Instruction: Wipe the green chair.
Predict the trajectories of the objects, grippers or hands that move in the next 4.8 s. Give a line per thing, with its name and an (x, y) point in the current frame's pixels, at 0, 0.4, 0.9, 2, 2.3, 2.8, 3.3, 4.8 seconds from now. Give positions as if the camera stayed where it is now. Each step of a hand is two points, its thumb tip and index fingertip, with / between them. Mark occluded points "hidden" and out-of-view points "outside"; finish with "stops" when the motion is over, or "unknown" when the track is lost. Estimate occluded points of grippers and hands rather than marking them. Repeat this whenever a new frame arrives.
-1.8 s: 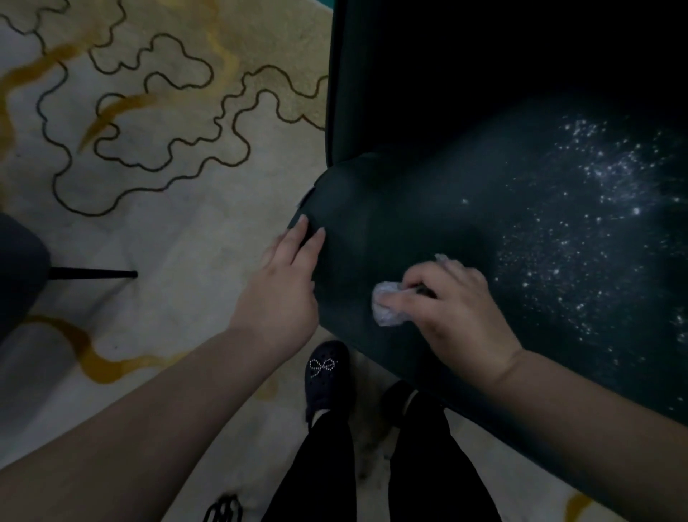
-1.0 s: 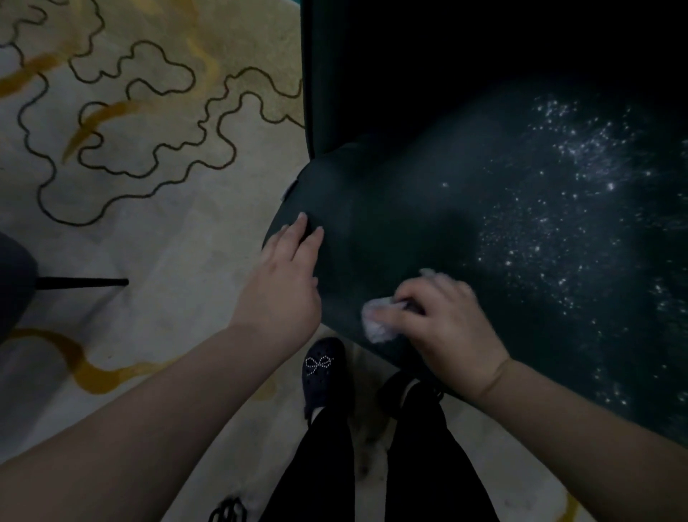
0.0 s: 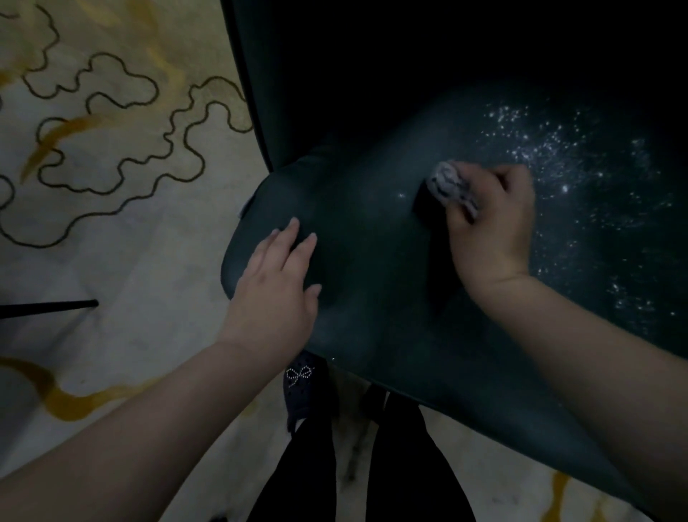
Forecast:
crumpled pale grey cloth: (449, 184) (466, 157) (410, 212) (362, 381) (328, 376) (351, 365) (424, 267) (524, 124)
left hand: (317, 282)/(310, 228) (324, 266)/(319, 211) (310, 279)/(308, 225) (282, 313)/(281, 261) (287, 299)/(286, 248) (284, 307)/(285, 256) (346, 270)/(348, 218) (435, 187)/(412, 122)
right hand: (455, 202)/(452, 166) (468, 171)/(468, 141) (428, 228)/(414, 192) (377, 398)/(354, 381) (341, 394)/(324, 382) (369, 385)/(346, 363) (451, 273)/(434, 248) (516, 137)/(531, 121)

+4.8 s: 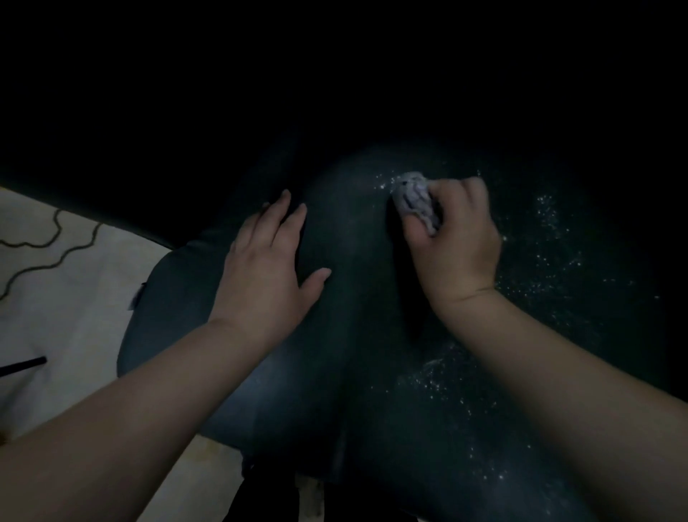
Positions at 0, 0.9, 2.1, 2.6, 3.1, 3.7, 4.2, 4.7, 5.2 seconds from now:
crumpled pale grey cloth: (415, 198) (468, 154) (528, 171) (527, 171) (466, 237) (455, 243) (421, 204) (370, 312) (407, 346)
left hand: (326, 270)/(299, 202) (362, 260)/(329, 180) (420, 229)/(400, 169) (429, 239)/(419, 176) (424, 249)/(423, 184) (341, 260)/(333, 202) (304, 280)/(288, 219) (285, 279)/(276, 219) (335, 310)/(340, 254)
right hand: (408, 212)/(422, 194) (466, 163)/(479, 154) (528, 193)/(546, 144) (514, 191)/(523, 154) (459, 268)/(467, 217) (462, 274)/(462, 218) (432, 230)/(424, 177) (390, 331)/(362, 301) (417, 366)/(403, 333)

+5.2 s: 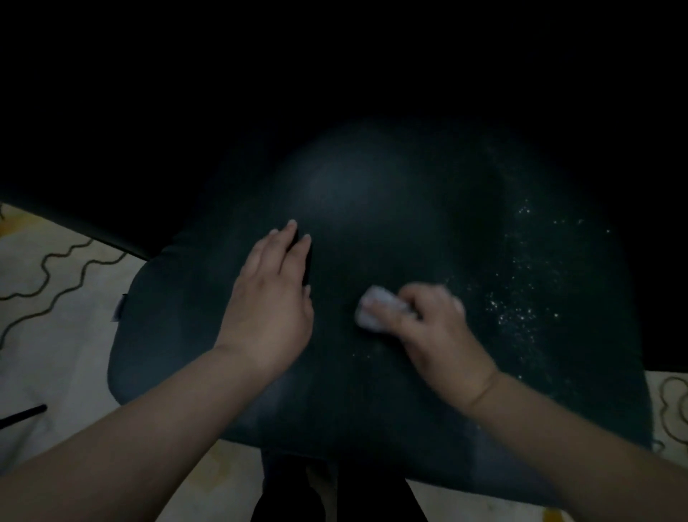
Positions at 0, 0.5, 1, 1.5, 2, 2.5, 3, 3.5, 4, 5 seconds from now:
crumpled pale grey cloth: (380, 309) (407, 318) (429, 327) (455, 361) (462, 400) (513, 414) (573, 411) (610, 406) (617, 362) (501, 306)
left hand: (305, 285)/(302, 232) (312, 333)/(312, 274) (313, 351)/(316, 293) (358, 351)/(363, 294) (384, 355)/(394, 301) (393, 345)/(402, 289) (401, 333)/(409, 279) (402, 329)/(411, 274) (404, 318)/(415, 264) (403, 300)/(411, 247)
right hand: (394, 329)/(371, 295) (401, 332)/(395, 310) (433, 350)/(416, 313) (457, 394)/(462, 347) (460, 423)/(461, 388) (513, 444)/(521, 403) (570, 434)/(587, 397) (599, 413)/(619, 393) (615, 366)/(633, 348) (474, 322)/(486, 315)

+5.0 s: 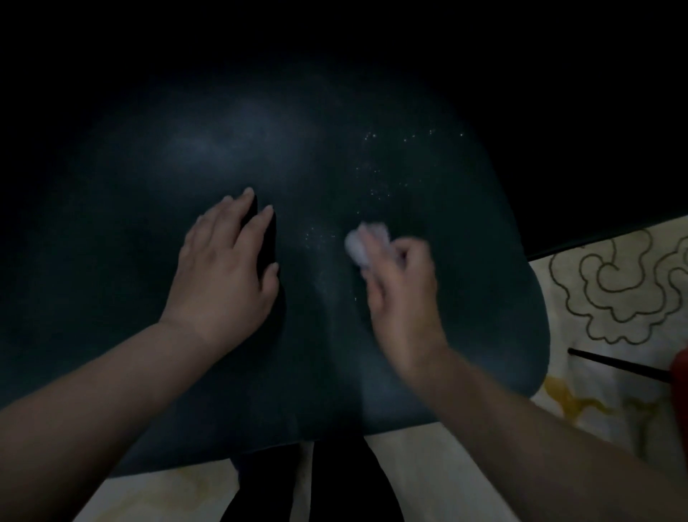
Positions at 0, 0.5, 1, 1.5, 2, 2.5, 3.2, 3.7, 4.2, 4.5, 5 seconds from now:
crumpled pale grey cloth: (368, 244) (335, 207) (329, 197) (361, 209) (415, 197) (377, 163) (462, 115) (369, 76) (273, 54) (335, 64) (221, 198)
left hand: (270, 269)/(261, 210) (242, 276)/(228, 216) (230, 288)/(214, 228) (257, 275)/(238, 214) (295, 220)/(280, 158) (317, 192)/(301, 126) (317, 196)/(302, 131) (302, 192)/(288, 130) (220, 179)/(188, 122) (204, 186)/(169, 131) (134, 219)/(94, 163)
right hand: (345, 269)/(358, 258) (340, 230)/(330, 191) (336, 214)/(329, 180) (363, 228)/(356, 191) (398, 215)/(390, 192) (353, 186)/(355, 168) (443, 117)/(457, 111) (351, 95)/(358, 95) (255, 73)/(274, 74) (343, 84)/(336, 55) (250, 224)/(205, 184)

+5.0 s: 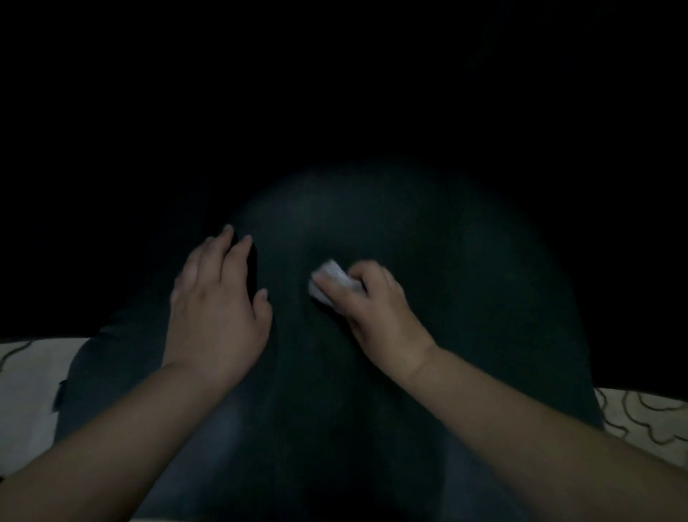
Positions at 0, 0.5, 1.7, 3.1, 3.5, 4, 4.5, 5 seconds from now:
crumpled pale grey cloth: (331, 283) (437, 320) hidden hidden hidden hidden hidden hidden
left hand: (261, 292)/(240, 240) (217, 373)/(207, 287) unknown
right hand: (349, 308)/(323, 271) (439, 335)/(435, 278) unknown

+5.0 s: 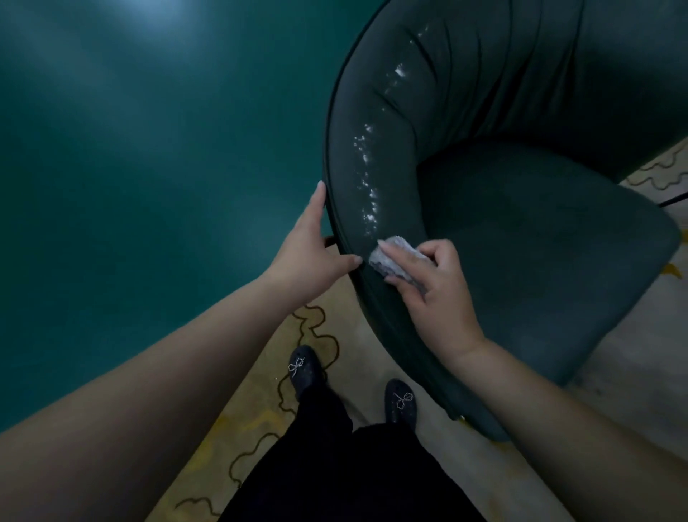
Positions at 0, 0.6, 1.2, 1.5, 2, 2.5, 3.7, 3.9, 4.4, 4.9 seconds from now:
crumpled pale grey cloth: (394, 260) (370, 182) (365, 188) (361, 118) (373, 118) (382, 108) (426, 21) (418, 49) (445, 10) outside
left hand: (363, 258)/(322, 178) (357, 244)/(324, 157) (350, 211)/(322, 123) (352, 188)/(323, 108) (353, 148)/(332, 70) (360, 113)/(350, 38) (397, 28)/outside (397, 30)/outside (411, 14)/outside (425, 0)/outside
right hand: (394, 276)/(386, 237) (371, 203)/(362, 162) (367, 206)/(351, 167) (365, 138)/(350, 103) (375, 140)/(364, 96) (382, 131)/(376, 79) (420, 38)/outside (416, 69)/(427, 18) (437, 26)/outside outside

